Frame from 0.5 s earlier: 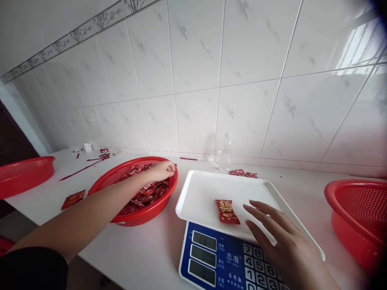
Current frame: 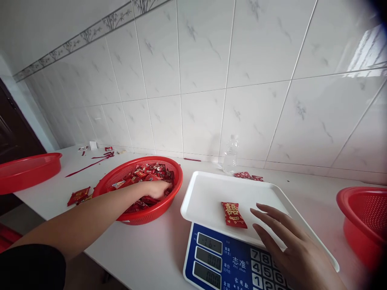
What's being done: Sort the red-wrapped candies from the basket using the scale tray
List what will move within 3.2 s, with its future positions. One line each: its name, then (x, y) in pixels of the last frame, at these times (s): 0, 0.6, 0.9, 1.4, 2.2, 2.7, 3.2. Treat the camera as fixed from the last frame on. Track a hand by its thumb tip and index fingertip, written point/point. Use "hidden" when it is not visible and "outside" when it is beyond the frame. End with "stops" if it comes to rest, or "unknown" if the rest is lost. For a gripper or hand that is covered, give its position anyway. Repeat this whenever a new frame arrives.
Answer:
handful of assorted red candies: hidden (163, 179) (181, 169) (229, 202) (243, 204) stops
left hand: (163, 201)/(173, 196) (163, 190)/(171, 180) (182, 180)/(186, 166) (221, 207)/(226, 190) (167, 193)/(168, 190) (157, 204)/(164, 206) (165, 202)/(165, 199)
right hand: (258, 226)/(248, 210) (260, 226)/(249, 210) (260, 226)/(248, 211) (264, 222)/(252, 210) (264, 223)/(258, 212) stops

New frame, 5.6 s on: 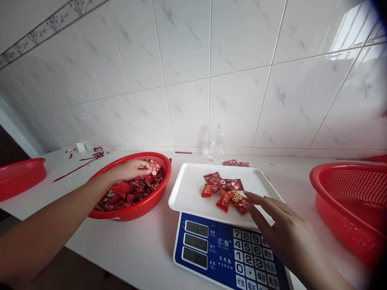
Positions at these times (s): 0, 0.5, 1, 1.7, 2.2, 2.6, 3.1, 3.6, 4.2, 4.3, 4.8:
red snack packet with white flowers and lettering: (154, 168) (181, 170) (247, 203) (241, 188) (213, 173) (216, 173) (222, 174) (217, 182) (218, 185) (217, 181) (212, 170)
left hand: (153, 173)/(150, 175) (178, 172)/(177, 166) (246, 198)/(250, 192) (237, 165)/(249, 193) (201, 154)/(206, 171) (203, 153)/(205, 172) (229, 172)/(229, 182) (234, 193)/(236, 165) (232, 189)/(235, 171) (232, 192)/(236, 167) (222, 178)/(225, 165)
right hand: (251, 204)/(243, 196) (250, 202)/(242, 195) (261, 203)/(252, 208) (254, 175)/(248, 201) (223, 158)/(223, 174) (230, 159)/(228, 171) (228, 160)/(232, 177) (236, 158)/(224, 185) (232, 169)/(225, 192) (232, 167)/(225, 193) (225, 173)/(226, 171)

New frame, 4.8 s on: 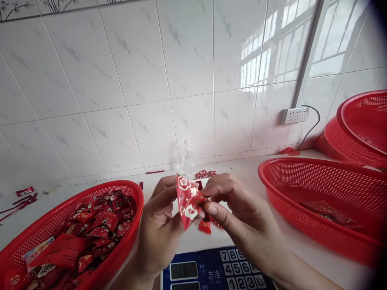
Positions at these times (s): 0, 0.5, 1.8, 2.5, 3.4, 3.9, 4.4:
red snack packet with white flowers and lettering: (190, 201) (217, 194) (197, 195) (203, 193) (216, 210) (198, 201) (197, 195)
left hand: (201, 207)/(202, 193) (197, 207)/(195, 189) (206, 205)/(211, 189) (198, 200)/(199, 183) (218, 214)/(209, 198) (202, 206)/(196, 184) (188, 205)/(200, 196)
right hand: (203, 203)/(204, 199) (208, 190)/(209, 200) (207, 195)/(208, 206) (212, 195)/(223, 216) (211, 212)/(201, 209) (202, 218)/(198, 191) (207, 205)/(195, 191)

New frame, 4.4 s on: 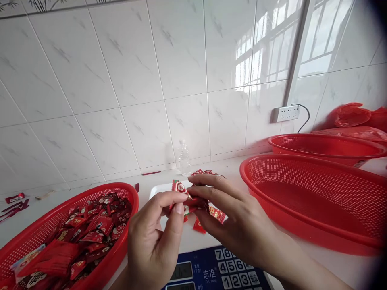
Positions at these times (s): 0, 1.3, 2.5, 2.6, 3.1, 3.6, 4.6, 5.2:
red snack packet with white flowers and lettering: (187, 196) (200, 216) (191, 214) (192, 216) (194, 210) (195, 204) (204, 208) (197, 202)
left hand: (179, 206)/(190, 197) (200, 218)/(201, 204) (195, 214)/(196, 215) (192, 214)/(196, 215) (192, 207)/(191, 208) (187, 203)/(195, 211) (206, 221)/(205, 197) (198, 216)/(199, 201)
right hand: (199, 205)/(186, 192) (198, 208)/(193, 216) (202, 214)/(205, 225) (206, 214)/(209, 225) (203, 212)/(208, 220) (206, 205)/(209, 215) (199, 223)/(178, 191) (203, 214)/(187, 195)

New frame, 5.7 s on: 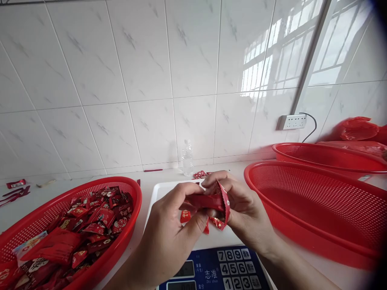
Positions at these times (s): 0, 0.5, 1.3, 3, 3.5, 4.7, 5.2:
handful of assorted red candies: (204, 224) (204, 224) (204, 224) (204, 224) (165, 213) (293, 206) hidden
red snack packet with white flowers and lettering: (212, 201) (203, 202) (203, 193) hidden hidden hidden hidden
left hand: (207, 207)/(210, 193) (186, 198)/(196, 185) (199, 196)/(198, 170) (62, 206)/(68, 169) unknown
right hand: (208, 209)/(209, 205) (217, 183)/(204, 180) (204, 200)/(200, 195) (260, 189)/(258, 177) (173, 228)/(169, 206) (283, 175)/(286, 174) (213, 218)/(210, 209)

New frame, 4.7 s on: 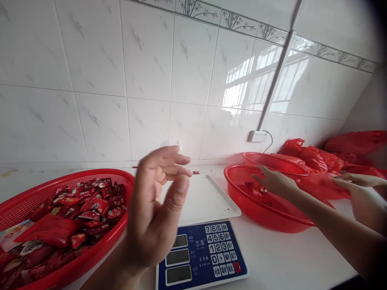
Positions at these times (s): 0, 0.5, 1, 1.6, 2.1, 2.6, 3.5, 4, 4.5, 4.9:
red packet with black logo: hidden hidden hidden (149, 185) (222, 213) (225, 214) (197, 206) stops
dark red packet with white pattern: hidden hidden hidden hidden hidden hidden hidden (108, 195) (125, 183) (170, 190)
left hand: (186, 178)/(181, 150) (174, 190)/(177, 190) (109, 209)/(108, 203) (149, 181)/(153, 183) (228, 210)/(218, 213) (229, 222)/(222, 218) (110, 228)/(118, 206) (117, 207)/(113, 199) (136, 189)/(128, 181) (177, 187)/(172, 184)
right hand: (254, 171)/(255, 171) (205, 201)/(201, 197) (226, 207)/(218, 201) (225, 210)/(219, 208) (227, 207)/(229, 219) (227, 218)/(225, 232) (224, 211)/(214, 206) (222, 210)/(214, 209) (224, 210)/(215, 209) (220, 213)/(213, 209)

